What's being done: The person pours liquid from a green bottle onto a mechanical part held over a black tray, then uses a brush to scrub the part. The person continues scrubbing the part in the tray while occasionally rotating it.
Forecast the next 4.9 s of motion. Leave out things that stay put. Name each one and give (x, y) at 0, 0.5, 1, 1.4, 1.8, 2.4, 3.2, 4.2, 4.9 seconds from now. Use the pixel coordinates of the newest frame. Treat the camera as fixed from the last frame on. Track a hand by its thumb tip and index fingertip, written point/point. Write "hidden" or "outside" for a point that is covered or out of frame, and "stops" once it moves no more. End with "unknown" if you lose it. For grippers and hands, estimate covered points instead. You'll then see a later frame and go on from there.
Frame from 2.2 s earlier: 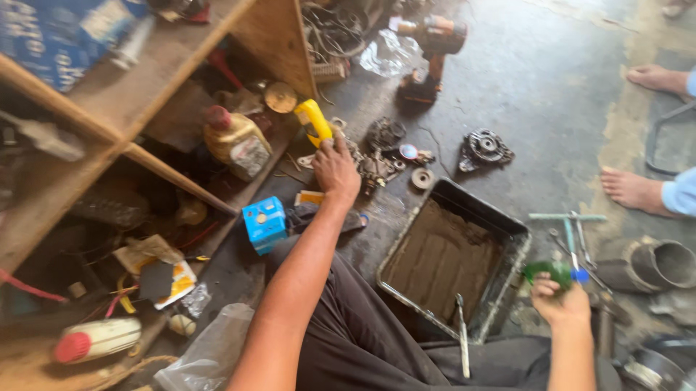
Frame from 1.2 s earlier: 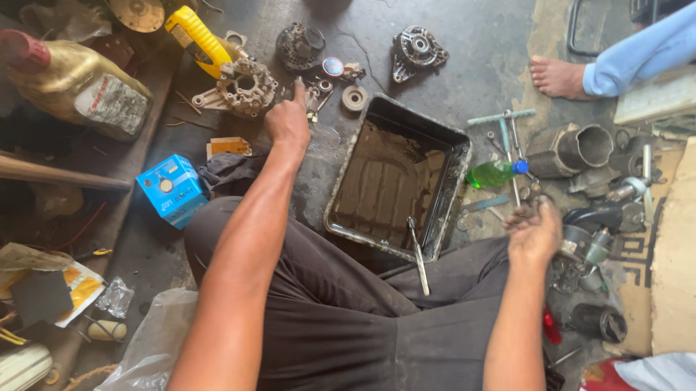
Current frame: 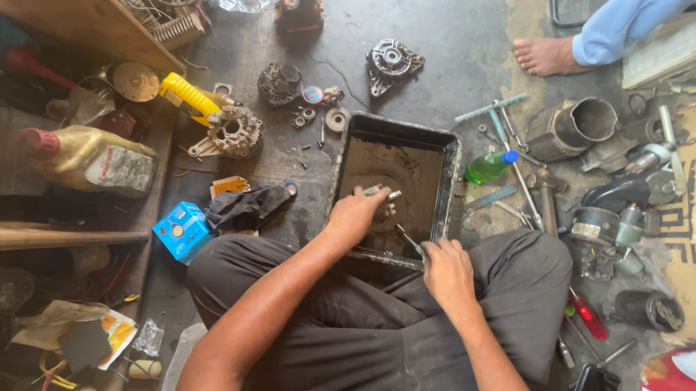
metal alternator rotor with shaft: (376, 203) (374, 201) (376, 209) (374, 210) (376, 207) (375, 209) (377, 209) (371, 191) (368, 191)
dirty toothbrush: (419, 249) (404, 245) (415, 201) (413, 211) (423, 222) (406, 215) (411, 239) (425, 232) (424, 233)
left hand: (366, 210)/(387, 186) (372, 222)/(369, 181) (377, 229)/(371, 187) (374, 228)/(373, 184) (372, 227)/(375, 183) (372, 224)/(374, 192) (376, 217)/(377, 180) (365, 178)/(365, 159) (360, 202)/(363, 176)
right hand: (427, 257)/(423, 245) (409, 249)/(407, 243) (414, 213)/(414, 204) (412, 214)/(411, 202) (420, 234)/(417, 222) (408, 228)/(405, 215) (419, 245)/(414, 233) (426, 242)/(424, 229) (426, 241)/(424, 230)

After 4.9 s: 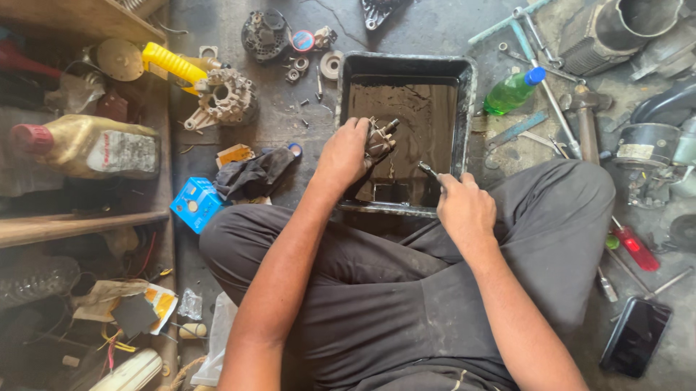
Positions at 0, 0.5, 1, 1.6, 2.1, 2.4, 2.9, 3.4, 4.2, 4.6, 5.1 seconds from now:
metal alternator rotor with shaft: (375, 141) (393, 162) (387, 158) (391, 162) (390, 160) (392, 159) (393, 160) (391, 159) (393, 159) (395, 149) (390, 161)
dirty toothbrush: (442, 181) (419, 193) (433, 184) (431, 161) (430, 157) (428, 156) (431, 157) (424, 167) (423, 169) (425, 148) (437, 176)
left hand: (368, 155)/(367, 125) (405, 185)/(381, 134) (394, 178)/(382, 132) (402, 181)/(386, 132) (406, 175)/(387, 137) (395, 182)/(385, 124) (392, 182)/(390, 122) (395, 178)/(384, 131) (398, 179)/(388, 131) (393, 178)/(389, 133) (394, 177)/(383, 132)
right hand: (445, 190)/(442, 178) (421, 200)/(413, 191) (437, 191)/(432, 179) (432, 180)/(426, 164) (432, 178)/(425, 163) (429, 176)/(423, 161) (435, 176)/(430, 162) (433, 175)/(428, 165) (429, 172)/(424, 158) (433, 167)/(427, 151) (438, 190)/(433, 176)

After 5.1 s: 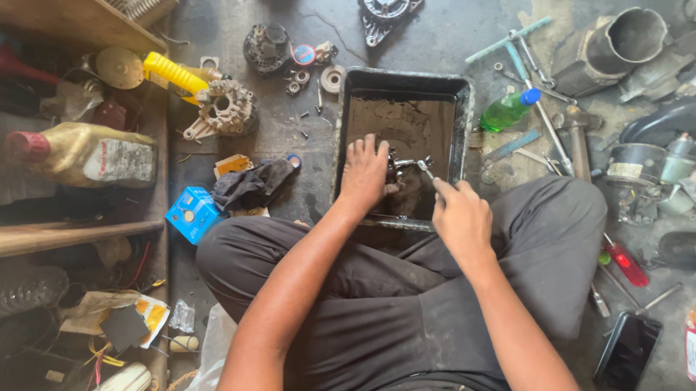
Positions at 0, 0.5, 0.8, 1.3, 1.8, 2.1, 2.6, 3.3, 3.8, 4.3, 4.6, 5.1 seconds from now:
metal alternator rotor with shaft: (389, 168) (391, 165) (391, 164) (392, 162) (389, 162) (393, 168) (391, 163) (393, 167) (395, 159) (389, 155) (393, 155) (394, 148)
dirty toothbrush: (436, 184) (428, 179) (421, 171) (420, 161) (417, 194) (426, 179) (417, 164) (424, 186) (422, 188) (417, 177) (412, 177) (408, 175)
left hand: (393, 185)/(382, 140) (389, 172)/(383, 141) (389, 171)/(384, 134) (393, 181)/(386, 138) (400, 182)/(381, 133) (396, 186)/(384, 145) (393, 185)/(385, 137) (394, 187)/(388, 139) (405, 179)/(386, 136) (402, 176)/(387, 132) (405, 174)/(383, 127) (410, 169)/(387, 128)
right hand: (437, 198)/(433, 183) (429, 192)/(425, 179) (423, 175)/(419, 159) (424, 178)/(422, 163) (427, 198)/(423, 187) (430, 183)/(428, 170) (421, 179)/(419, 166) (427, 186)/(428, 172) (424, 203)/(416, 194) (427, 187)/(422, 170) (415, 188)/(411, 168) (410, 184)/(406, 169)

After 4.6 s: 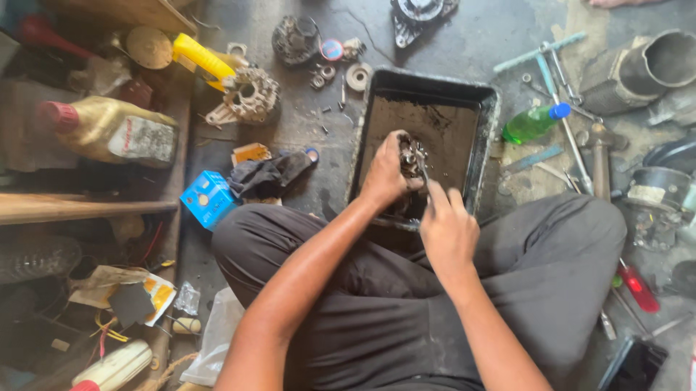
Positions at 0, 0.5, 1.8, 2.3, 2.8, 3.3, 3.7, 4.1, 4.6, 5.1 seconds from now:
dirty toothbrush: (427, 182) (424, 180) (420, 184) (420, 171) (427, 198) (433, 184) (427, 182) (427, 183) (428, 177) (433, 181)
left hand: (420, 179)/(403, 131) (425, 175)/(407, 131) (415, 168)/(399, 134) (417, 174)/(396, 134) (404, 193)/(417, 136) (404, 174)/(422, 137) (401, 178)/(422, 137) (408, 178)/(421, 134) stops
right hand: (430, 194)/(427, 173) (425, 189)/(423, 173) (416, 202)/(419, 178) (417, 192)/(417, 175) (435, 201)/(429, 193) (436, 189)/(439, 181) (428, 186)/(431, 181) (432, 184)/(436, 177) (425, 180)/(431, 174) (431, 181)/(437, 173)

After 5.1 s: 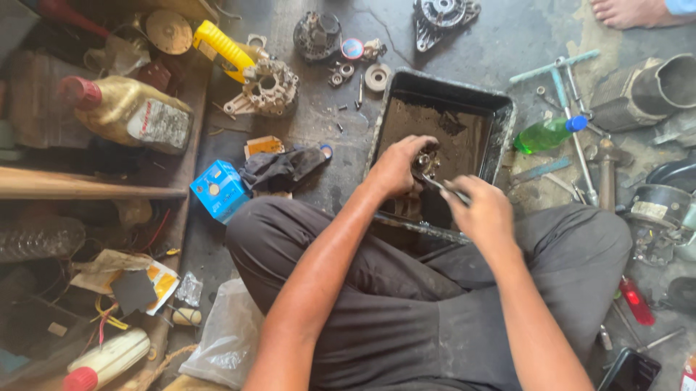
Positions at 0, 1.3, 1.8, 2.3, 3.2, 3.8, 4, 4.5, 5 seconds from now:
dirty toothbrush: (446, 190) (435, 181) (434, 186) (433, 192) (472, 196) (446, 192) (437, 187) (441, 193) (452, 193)
left hand: (419, 186)/(435, 140) (427, 186)/(415, 138) (428, 189)/(418, 143) (428, 191)/(421, 142) (412, 197)/(437, 140) (418, 196)/(421, 145) (434, 185)/(422, 145) (434, 189)/(422, 148) (422, 195)/(428, 155)
right hand: (444, 190)/(449, 183) (440, 196)/(439, 186) (434, 195)/(433, 187) (432, 201)/(433, 194) (465, 205)/(470, 197) (451, 198)/(453, 188) (439, 195)/(443, 188) (439, 197)/(442, 193) (451, 193)/(453, 186)

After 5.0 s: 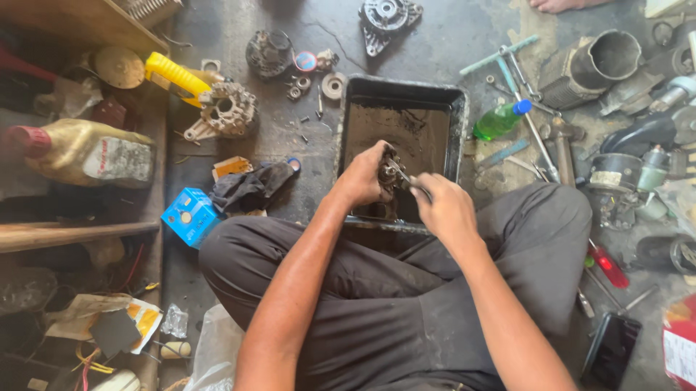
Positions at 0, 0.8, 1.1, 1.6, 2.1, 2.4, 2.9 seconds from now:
dirty toothbrush: (415, 187) (410, 181) (413, 184) (410, 187) (406, 183) (404, 182) (398, 190)
left hand: (390, 193)/(389, 154) (393, 191)/(389, 149) (395, 194)/(391, 140) (401, 186)/(389, 145) (398, 176)/(387, 146) (398, 183)/(387, 149) (396, 182)/(384, 143)
right hand: (415, 187)/(416, 180) (413, 184)/(414, 177) (411, 183)/(413, 176) (407, 199)/(409, 186) (401, 195)/(401, 190) stops

